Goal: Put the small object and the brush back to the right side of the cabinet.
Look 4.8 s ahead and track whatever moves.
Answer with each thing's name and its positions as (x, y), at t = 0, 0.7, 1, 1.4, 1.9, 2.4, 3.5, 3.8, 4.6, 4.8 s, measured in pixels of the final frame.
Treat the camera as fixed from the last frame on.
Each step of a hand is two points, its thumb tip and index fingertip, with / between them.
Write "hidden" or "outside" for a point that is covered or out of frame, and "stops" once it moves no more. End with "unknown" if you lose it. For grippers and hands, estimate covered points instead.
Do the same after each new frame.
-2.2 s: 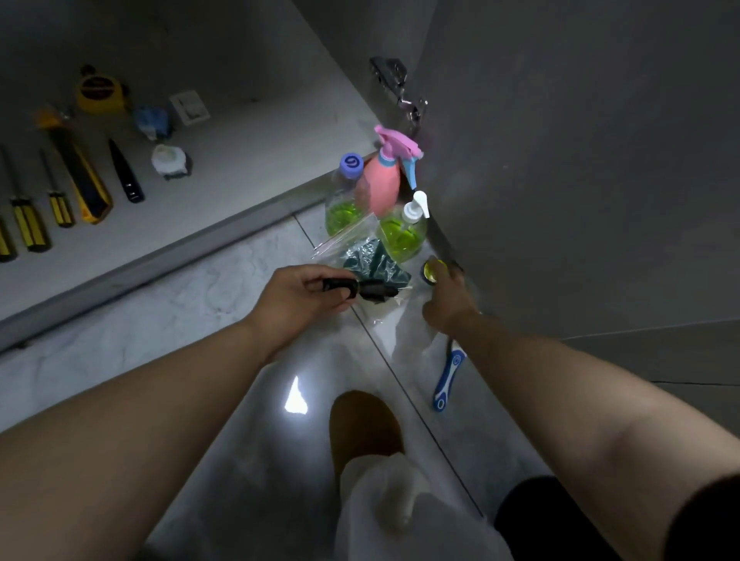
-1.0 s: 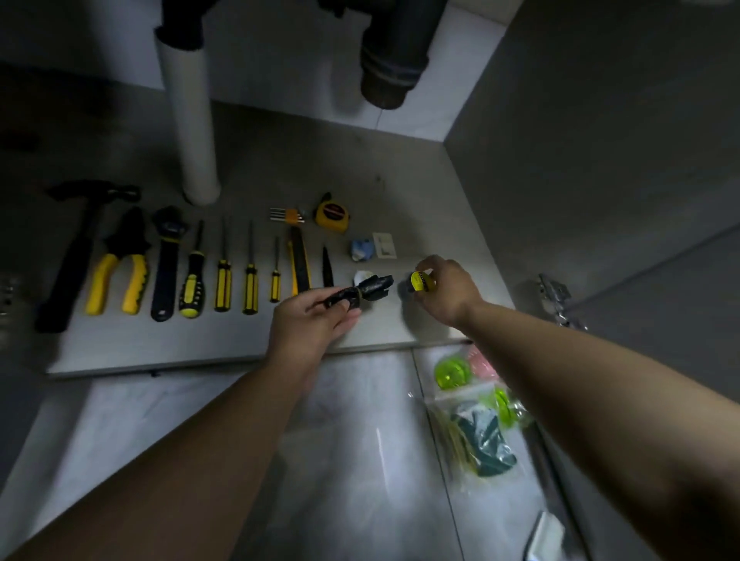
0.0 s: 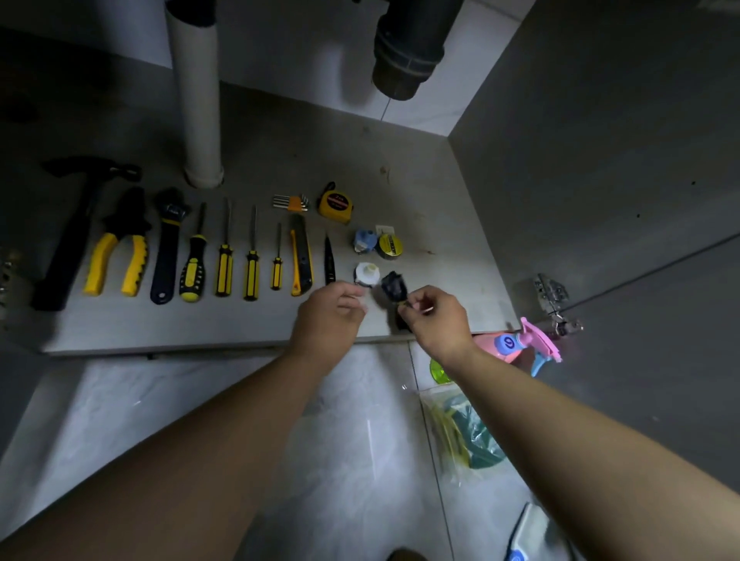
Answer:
blue and white brush: (526, 537) (526, 537) (526, 537) (524, 560) (516, 551) (492, 345) (434, 285) stops
pump bottle of green soap: (509, 404) (509, 404) (509, 404) (509, 404) (509, 404) (509, 404) (509, 404) (511, 406) (564, 391) (586, 341)
left hand: (361, 308)/(364, 293) (360, 356)/(359, 318) (399, 392)/(407, 373) (419, 478)/(426, 468) (410, 465)/(417, 455) (359, 376)/(375, 333) (346, 388)/(357, 316) (350, 401)/(356, 316) (355, 392)/(358, 325) (361, 380)/(355, 325)
right hand: (401, 308)/(407, 308) (430, 301)/(424, 305) (466, 432)/(464, 454) outside (488, 556)/outside (483, 373)/(491, 376) (465, 343)/(466, 354) (534, 371)/(537, 352) (591, 328)/(592, 335) (609, 249)/(606, 258)

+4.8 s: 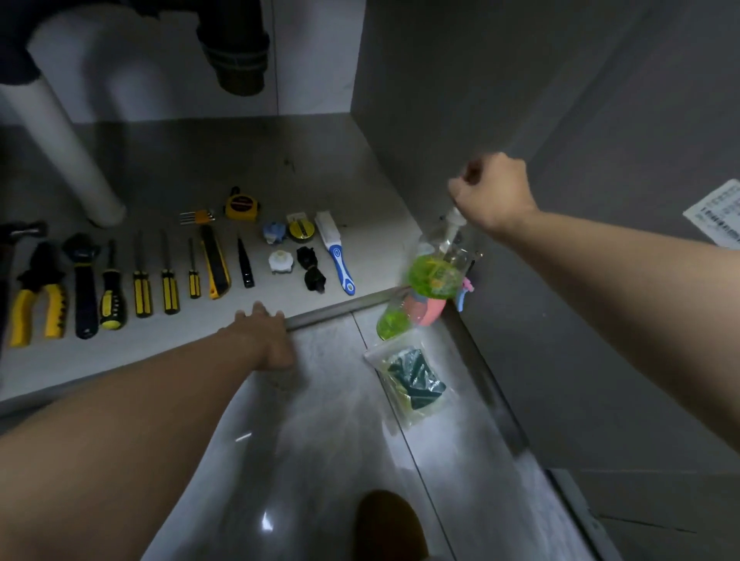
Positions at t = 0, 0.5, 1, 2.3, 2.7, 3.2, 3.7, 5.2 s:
pump bottle of green soap: (439, 264) (393, 205) (405, 194) stops
pink spray bottle: (434, 307) (434, 307) (433, 296) (424, 239) (427, 234) stops
clear bottle with purple cap: (400, 316) (400, 316) (400, 316) (343, 247) (330, 239) (341, 211) (355, 192) (383, 156)
sponges in clear plastic bags: (412, 378) (412, 378) (412, 378) (412, 378) (412, 378) (412, 378) (412, 378) (380, 353)
left hand: (287, 355)/(278, 309) (296, 353)/(278, 333) (311, 331)/(293, 318) (349, 219)/(338, 206) (339, 209)/(327, 201) (346, 188)/(334, 180) (304, 226)/(317, 226) (355, 365)/(341, 367)
right hand: (455, 178)/(458, 187) (417, 165)/(411, 158) (444, 266)/(453, 258) (446, 194)/(460, 195) (444, 201)/(472, 183) (338, 228)/(353, 189) (349, 192)/(377, 180) (377, 349)/(362, 349)

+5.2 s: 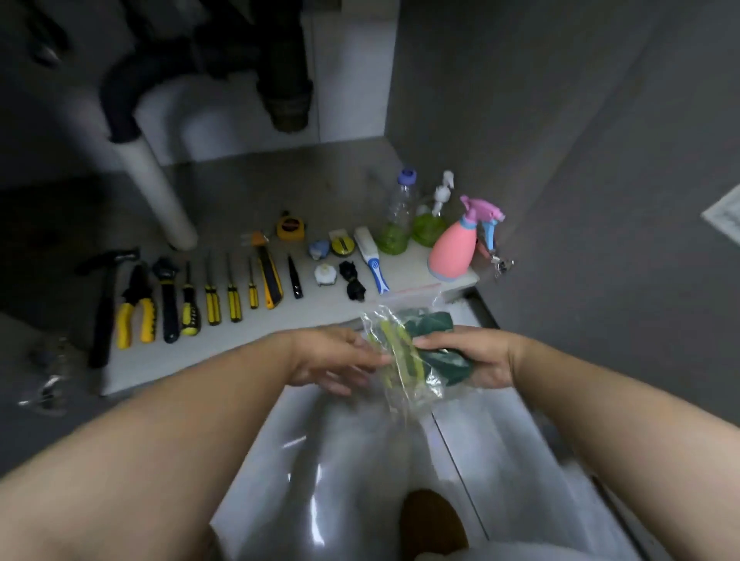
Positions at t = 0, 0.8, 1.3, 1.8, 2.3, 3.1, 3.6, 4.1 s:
clear bottle with purple cap: (398, 216) (398, 216) (398, 216) (398, 216) (398, 216) (398, 216) (412, 192) (400, 184)
sponges in clear plastic bags: (416, 353) (319, 230) (300, 220) (354, 203) (395, 205) (429, 247) (419, 256) (411, 244)
left hand: (394, 364)/(382, 366) (348, 177)/(284, 146) (260, 62)/(257, 109) (331, 47)/(335, 87) (435, 210)/(379, 174) (412, 220)/(414, 232) (420, 205)/(410, 187) (407, 197)/(390, 174)
right hand: (413, 349)/(400, 350) (412, 132)/(325, 152) (384, 131)/(289, 164) (423, 135)/(388, 79) (489, 162)/(477, 90) (429, 259)/(426, 264) (416, 263)/(422, 280) (410, 244)/(414, 272)

